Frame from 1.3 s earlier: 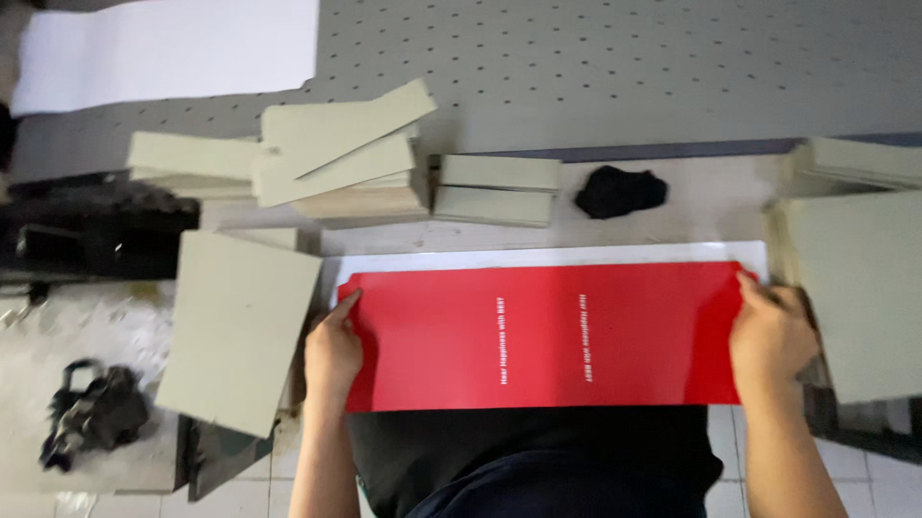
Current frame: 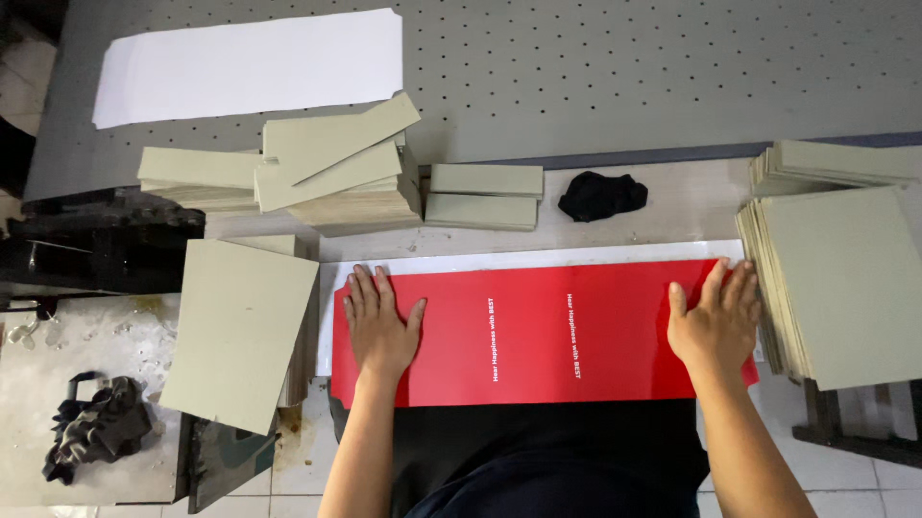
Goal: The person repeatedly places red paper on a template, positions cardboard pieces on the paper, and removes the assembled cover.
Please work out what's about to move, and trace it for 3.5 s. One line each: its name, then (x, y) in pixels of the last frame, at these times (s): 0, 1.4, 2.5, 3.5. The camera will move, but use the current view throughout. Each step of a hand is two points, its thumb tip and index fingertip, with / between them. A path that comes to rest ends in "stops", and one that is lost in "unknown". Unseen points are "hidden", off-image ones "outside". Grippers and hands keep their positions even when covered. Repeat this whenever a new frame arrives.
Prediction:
left hand: (421, 298)/(376, 267) (532, 317)/(528, 275) (520, 301)/(508, 261) (381, 400)/(391, 356)
right hand: (677, 280)/(727, 258) (529, 292)/(559, 247) (521, 349)/(554, 292) (657, 398)/(658, 352)

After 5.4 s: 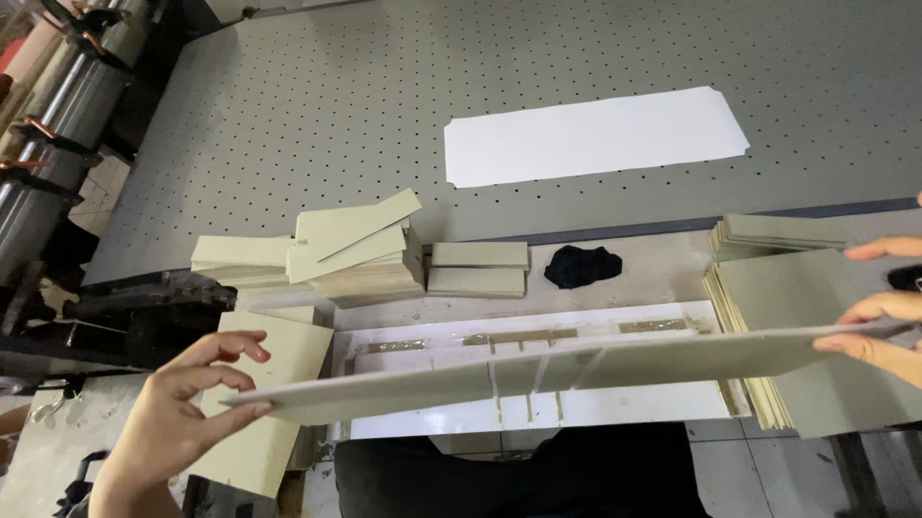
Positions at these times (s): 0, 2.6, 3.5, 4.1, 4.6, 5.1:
red cover paper sheet: (555, 371) (666, 147) stops
large grey cardboard panel: (812, 317) (795, 343) (664, 400) (640, 398) stops
left hand: (268, 404)/(256, 408) (296, 367)/(264, 326) (314, 398)/(285, 371) (313, 403)/(282, 371) (314, 404)/(283, 372) (456, 423)/(444, 378)
right hand: (836, 354)/(849, 340) (754, 358)/(807, 330) (675, 441)/(634, 427) (639, 445)/(606, 429) (639, 440)/(608, 427) (736, 384)/(773, 350)

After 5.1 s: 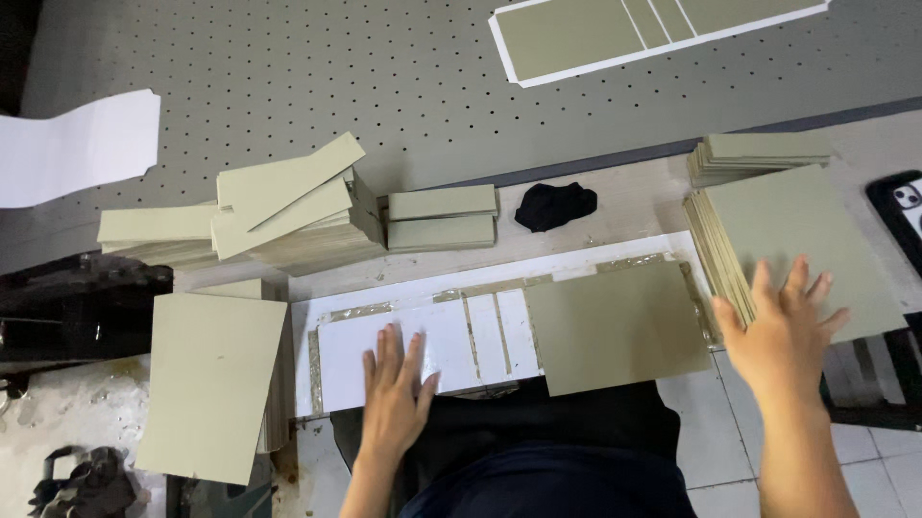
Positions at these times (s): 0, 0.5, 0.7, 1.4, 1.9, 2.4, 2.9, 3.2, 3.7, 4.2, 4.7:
large grey cardboard panel: (804, 256) (759, 246) (456, 348) (401, 365) stops
narrow grey cardboard strip: (441, 232) (441, 232) (441, 232) (441, 232) (441, 232) (440, 233) (546, 347) (526, 351) stops
narrow grey cardboard strip: hidden hidden hidden hidden hidden hidden (441, 233) (441, 233) (441, 233) (441, 235) (487, 268)
left hand: (432, 376)/(414, 333) (397, 395)/(374, 355) (365, 472)/(320, 435) (405, 423)/(388, 386) (407, 424)/(385, 385) (376, 409)/(360, 377) (457, 386)/(463, 372) (497, 365)/(506, 346) (514, 343)/(517, 315) (505, 346)/(502, 317) (447, 381)/(447, 356)
right hand: (714, 307)/(751, 268) (751, 304)/(764, 307) (486, 398)/(473, 385) (416, 425)/(396, 403) (422, 423)/(394, 393) (476, 237)/(450, 239) (562, 364)/(562, 323) (537, 369)/(532, 352) (535, 361)/(530, 358) (472, 254)/(460, 242) (521, 294)/(515, 285)

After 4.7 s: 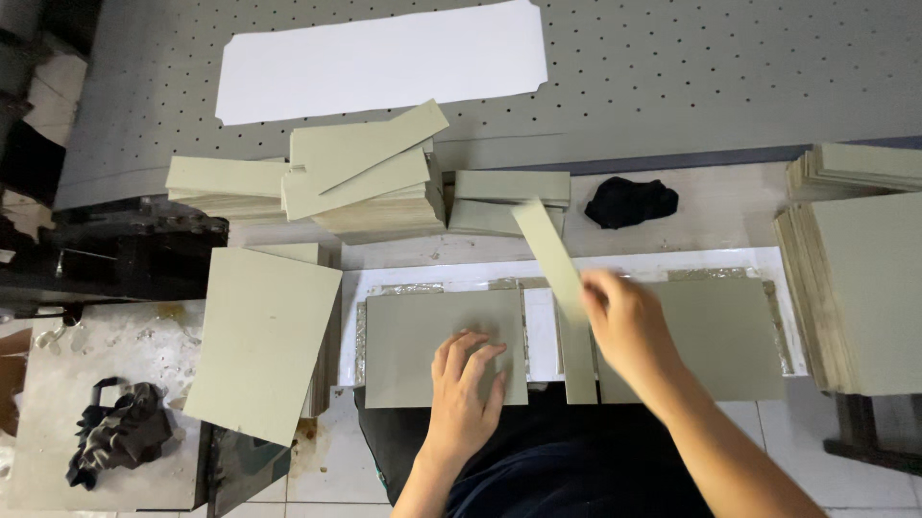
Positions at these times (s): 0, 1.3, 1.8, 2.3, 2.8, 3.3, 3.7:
red cover paper sheet: (382, 62) (382, 62) (382, 62) (382, 62) (382, 62) outside outside
large grey cardboard panel: (689, 340) (689, 340) (683, 340) (683, 342) (668, 349) stops
narrow grey cardboard strip: (553, 262) (542, 347) stops
left hand: (497, 373)/(502, 348) (546, 347)/(547, 315) (503, 346)/(485, 306) (494, 342)/(476, 313) (499, 329)/(461, 312) (501, 334)/(462, 317) (501, 334)/(462, 320)
right hand: (584, 294)/(579, 284) (577, 343)/(571, 319) (640, 351)/(649, 321) (643, 363)/(650, 329) (627, 127)/(624, 97) (462, 109)/(440, 93) (487, 95)/(478, 98)

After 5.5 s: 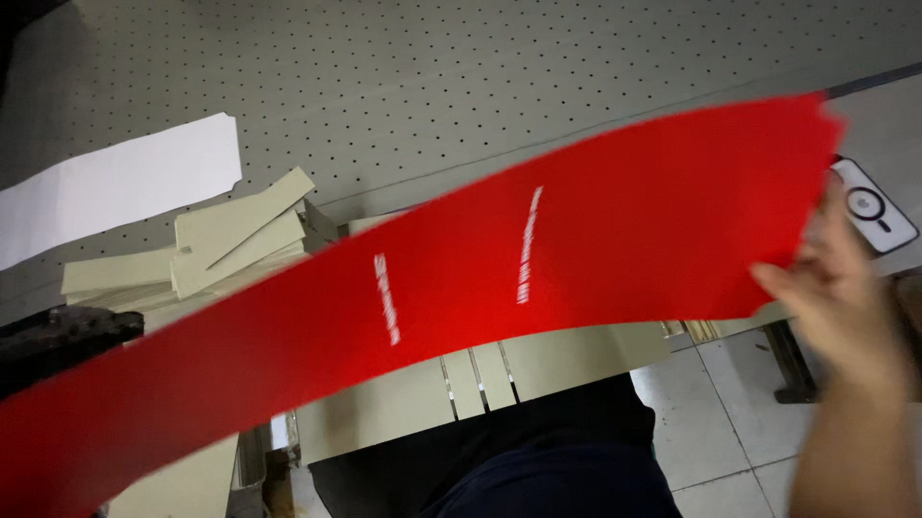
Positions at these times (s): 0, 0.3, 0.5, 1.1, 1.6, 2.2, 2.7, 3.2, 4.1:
red cover paper sheet: (454, 273) (453, 370) (472, 375) (464, 375) (481, 354) (479, 345) (478, 342) (474, 342) (410, 355)
right hand: (746, 263)/(813, 160) (627, 255)/(691, 189) (627, 241)/(659, 199) (646, 303)/(640, 280) (651, 306)/(638, 278) (647, 308)/(635, 278) (647, 308)/(634, 278) (650, 310)/(635, 279) (666, 303)/(651, 278)

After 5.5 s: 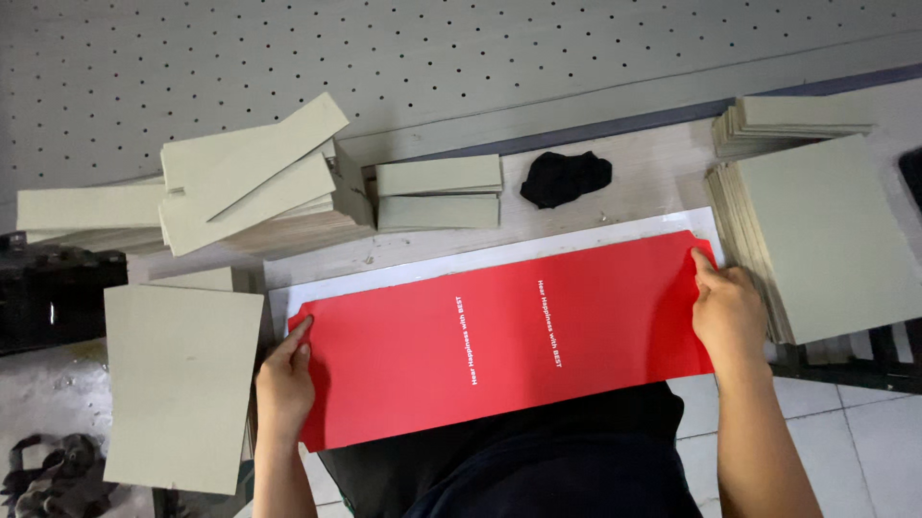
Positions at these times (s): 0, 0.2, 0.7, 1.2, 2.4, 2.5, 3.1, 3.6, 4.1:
left hand: (300, 349)/(307, 319) (300, 349)/(307, 320) (312, 350)/(309, 319) (473, 300)/(449, 263) (506, 300)/(491, 258) (511, 313)/(502, 269) (372, 351)/(333, 319) (499, 298)/(487, 258) (417, 370)/(400, 329)
right hand: (711, 285)/(693, 255) (709, 285)/(694, 254) (709, 296)/(708, 247) (474, 308)/(481, 261) (494, 386)/(521, 313) (494, 384)/(521, 312) (615, 308)/(661, 269) (498, 403)/(521, 329) (591, 351)/(618, 292)

